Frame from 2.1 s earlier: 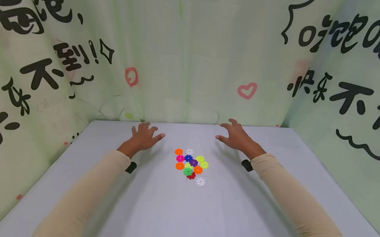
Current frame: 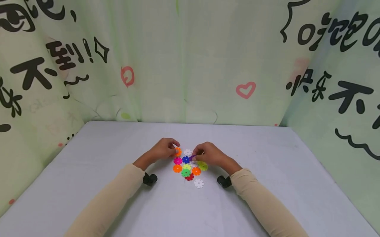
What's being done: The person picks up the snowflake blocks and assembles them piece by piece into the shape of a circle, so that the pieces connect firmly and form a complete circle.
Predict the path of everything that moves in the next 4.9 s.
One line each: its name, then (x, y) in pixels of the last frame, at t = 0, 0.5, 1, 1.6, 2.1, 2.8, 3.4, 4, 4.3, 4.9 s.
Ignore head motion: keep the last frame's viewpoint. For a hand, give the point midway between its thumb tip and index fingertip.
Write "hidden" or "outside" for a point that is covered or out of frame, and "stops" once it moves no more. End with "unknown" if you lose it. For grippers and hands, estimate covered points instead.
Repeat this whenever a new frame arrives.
orange snowflake block: (178, 152) (183, 149) (186, 149) (187, 150) (188, 152) (183, 153) stops
purple snowflake block: (192, 157) (192, 150) (192, 146) (191, 147) (194, 149) (188, 148) stops
yellow snowflake block: (200, 163) (200, 163) (200, 163) (200, 163) (200, 163) (203, 161) (201, 156) (199, 146) (198, 145) (196, 147)
left hand: (184, 149) (187, 146) (191, 147) (192, 147) (193, 149) (189, 149) (191, 150) (193, 152) (194, 150) (192, 150)
right hand: (198, 157) (198, 149) (198, 144) (199, 148) (201, 148) (208, 161) (204, 153) (203, 143) (203, 142) (201, 145)

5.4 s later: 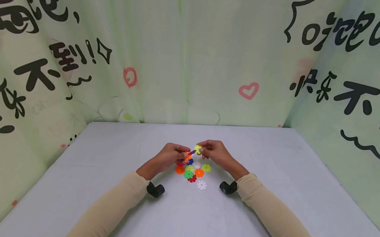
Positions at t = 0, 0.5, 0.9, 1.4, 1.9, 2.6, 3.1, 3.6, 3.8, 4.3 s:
orange snowflake block: (188, 156) (188, 157) (187, 158) (186, 156) (181, 159) (176, 158) (177, 159) stops
purple snowflake block: (192, 152) (193, 153) (192, 154) (190, 155) (187, 155) (179, 152) (180, 152) (181, 155) stops
yellow snowflake block: (198, 149) (198, 150) (197, 152) (198, 149) (191, 150) (184, 146) (185, 146) (186, 150) stops
yellow snowflake block: (206, 168) (206, 168) (206, 168) (206, 168) (206, 168) (207, 169) (207, 169) (208, 167) (206, 163) (201, 154)
left hand: (194, 152) (195, 153) (193, 154) (198, 150) (194, 149) (189, 145) (191, 145) (193, 147) (191, 146) (193, 149)
right hand: (203, 147) (203, 148) (202, 150) (204, 147) (205, 155) (211, 168) (211, 170) (212, 166) (210, 161) (206, 154)

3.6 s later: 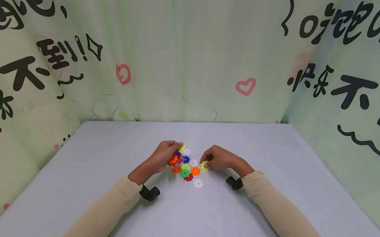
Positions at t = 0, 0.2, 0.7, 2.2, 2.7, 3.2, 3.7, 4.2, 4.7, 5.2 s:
orange snowflake block: (173, 159) (172, 159) (173, 160) (175, 160) (176, 159) (175, 161) (172, 159) (169, 162) (168, 165) (167, 166)
yellow snowflake block: (182, 148) (180, 149) (182, 151) (184, 152) (184, 150) (183, 151) (179, 147) (173, 148) (175, 152) (175, 154)
yellow snowflake block: (204, 165) (202, 161) (197, 152) (191, 147) (189, 148) (188, 149) (183, 143) (178, 144) (179, 148) (179, 150)
left hand: (189, 145) (187, 144) (189, 147) (191, 147) (191, 145) (190, 147) (185, 142) (182, 139) (187, 144) (187, 147)
right hand: (208, 164) (207, 159) (202, 152) (198, 148) (196, 149) (195, 150) (201, 159) (201, 170) (200, 168) (200, 163)

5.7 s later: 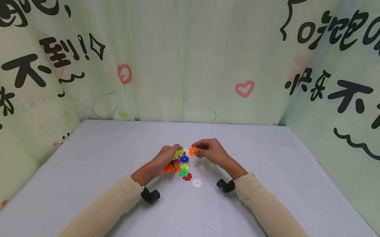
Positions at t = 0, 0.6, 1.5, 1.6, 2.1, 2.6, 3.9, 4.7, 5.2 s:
orange snowflake block: (193, 151) (191, 149) (187, 149) (188, 148) (183, 144) (181, 146) (183, 153) stops
white snowflake block: (192, 162) (192, 162) (192, 162) (192, 162) (192, 162) (192, 162) (194, 153) (193, 152) (189, 150)
right hand: (199, 148) (196, 146) (194, 146) (195, 146) (198, 152) (197, 158) (199, 152) stops

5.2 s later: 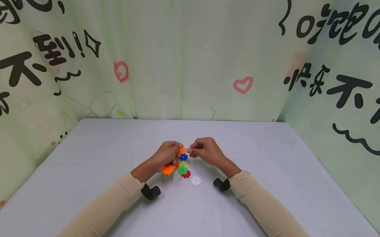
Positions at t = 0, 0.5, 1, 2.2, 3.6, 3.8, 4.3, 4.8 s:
orange snowflake block: (168, 170) (164, 170) (167, 176) stops
yellow snowflake block: (172, 158) (168, 158) (165, 163) stops
yellow snowflake block: (174, 153) (171, 153) (167, 159) (165, 161) stops
orange snowflake block: (182, 151) (177, 150) (172, 151) (169, 152) (171, 151) (172, 151) (174, 151) (174, 153)
white snowflake block: (188, 148) (182, 147) (178, 147) (174, 147) (177, 145) stops
white snowflake block: (185, 150) (185, 150) (185, 150) (184, 150) (184, 142) (184, 141) (183, 140) (182, 143)
left hand: (188, 146) (182, 144) (178, 146) (182, 145) (184, 144) stops
right hand: (194, 151) (191, 150) (193, 146) (189, 149) (191, 140) (190, 139) (189, 137) (188, 141)

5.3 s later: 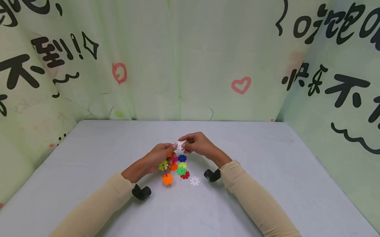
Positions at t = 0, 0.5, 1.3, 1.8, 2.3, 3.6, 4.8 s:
orange snowflake block: (170, 155) (168, 154) (167, 154) (164, 157) (164, 161) hidden (164, 157)
white snowflake block: (176, 147) (174, 148) (172, 148) (169, 152) (169, 153) (172, 152) (167, 152)
white snowflake block: (180, 145) (178, 144) (175, 144) (173, 148) (172, 149) (175, 149) (170, 147)
blue snowflake block: (182, 158) (182, 158) (181, 157) (185, 154) (185, 151) (181, 148) (176, 145)
left hand: (183, 148) (181, 146) (179, 143) (178, 143) (177, 145) (180, 145) (175, 143)
right hand: (186, 143) (189, 149) (187, 157) (189, 153) (190, 149) (188, 148) (188, 156)

